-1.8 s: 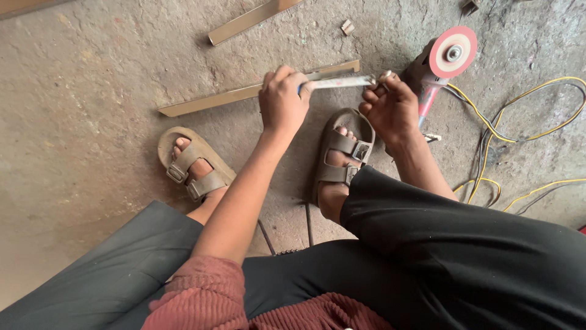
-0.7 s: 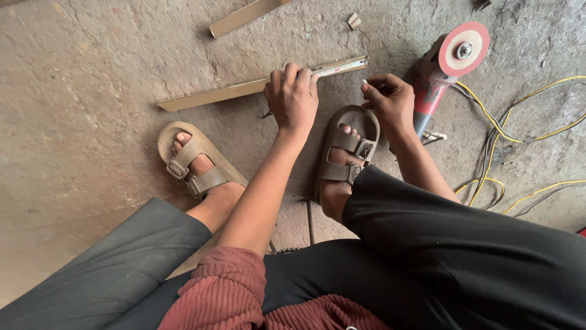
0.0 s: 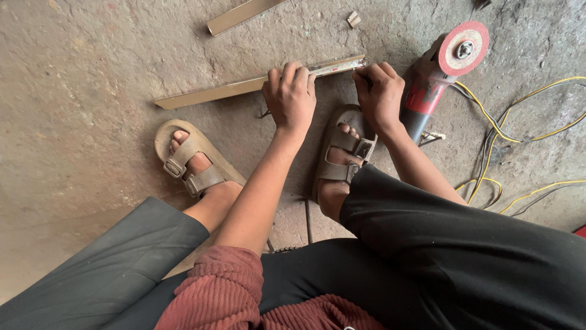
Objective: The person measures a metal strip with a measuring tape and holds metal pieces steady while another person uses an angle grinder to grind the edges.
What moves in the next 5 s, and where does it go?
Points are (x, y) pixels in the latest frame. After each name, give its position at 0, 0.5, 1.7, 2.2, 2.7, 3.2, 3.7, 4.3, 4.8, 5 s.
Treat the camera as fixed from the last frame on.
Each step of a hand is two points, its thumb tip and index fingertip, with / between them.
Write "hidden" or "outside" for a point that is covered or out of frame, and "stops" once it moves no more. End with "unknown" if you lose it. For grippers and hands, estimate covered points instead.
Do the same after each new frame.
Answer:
white and blue tape measure: (308, 75) (309, 74) (202, 45) (165, 48) stops
short brown metal tube: (258, 84) (258, 84) (258, 84) (249, 131) (263, 168) (298, 125) (290, 95) (302, 86) stops
red angle grinder: (433, 84) (433, 84) (435, 104) (368, 112) (350, 121) outside (508, 138) (470, 138) (387, 109) (378, 106)
left hand: (314, 76)/(305, 76) (314, 75)/(306, 75) (270, 76)/(259, 52) (244, 133)/(244, 126) (270, 179)/(263, 174) (292, 105)/(286, 104) (303, 104)/(289, 88) (296, 93)/(295, 87) (311, 113)/(299, 103) (308, 110)/(295, 101)
right hand: (355, 73)/(360, 72) (355, 71)/(361, 74) (419, 117)/(452, 103) (375, 118)/(409, 97) (394, 129)/(419, 108) (451, 158)/(452, 128) (524, 165)/(473, 130) (532, 141)/(460, 131) (401, 84)/(391, 97) (387, 80)/(394, 105)

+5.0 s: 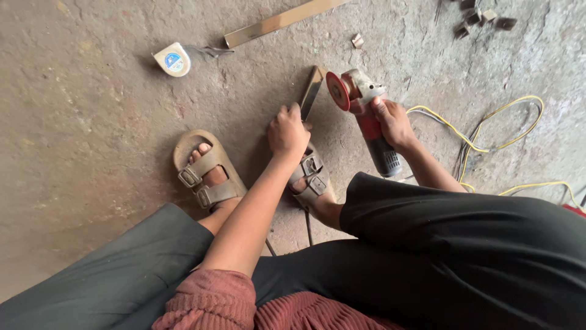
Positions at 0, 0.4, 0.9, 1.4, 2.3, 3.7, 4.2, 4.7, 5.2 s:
red angle grinder: (368, 119) (367, 111) (366, 111) (365, 111) (367, 112) (366, 109) (364, 109) (365, 103) (366, 102)
right hand: (377, 97)/(379, 119) (375, 92)/(383, 112) (375, 92)/(382, 114) (375, 91)/(382, 113) (374, 95)/(373, 111) (376, 92)/(375, 108) (375, 93)/(377, 110) (374, 85)/(377, 106) (375, 86)/(378, 104)

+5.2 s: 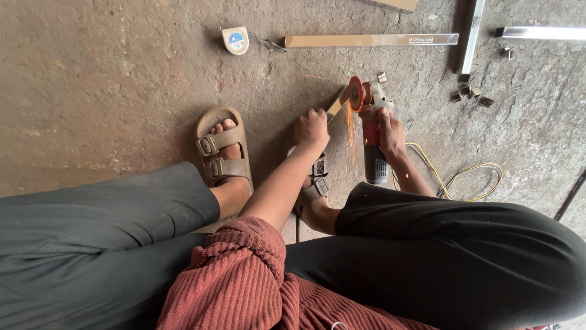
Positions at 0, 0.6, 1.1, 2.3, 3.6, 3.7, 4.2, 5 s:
right hand: (386, 110)/(380, 131) (386, 110)/(377, 129) (394, 97)/(382, 113) (388, 115)/(378, 138) (386, 111)/(380, 136) stops

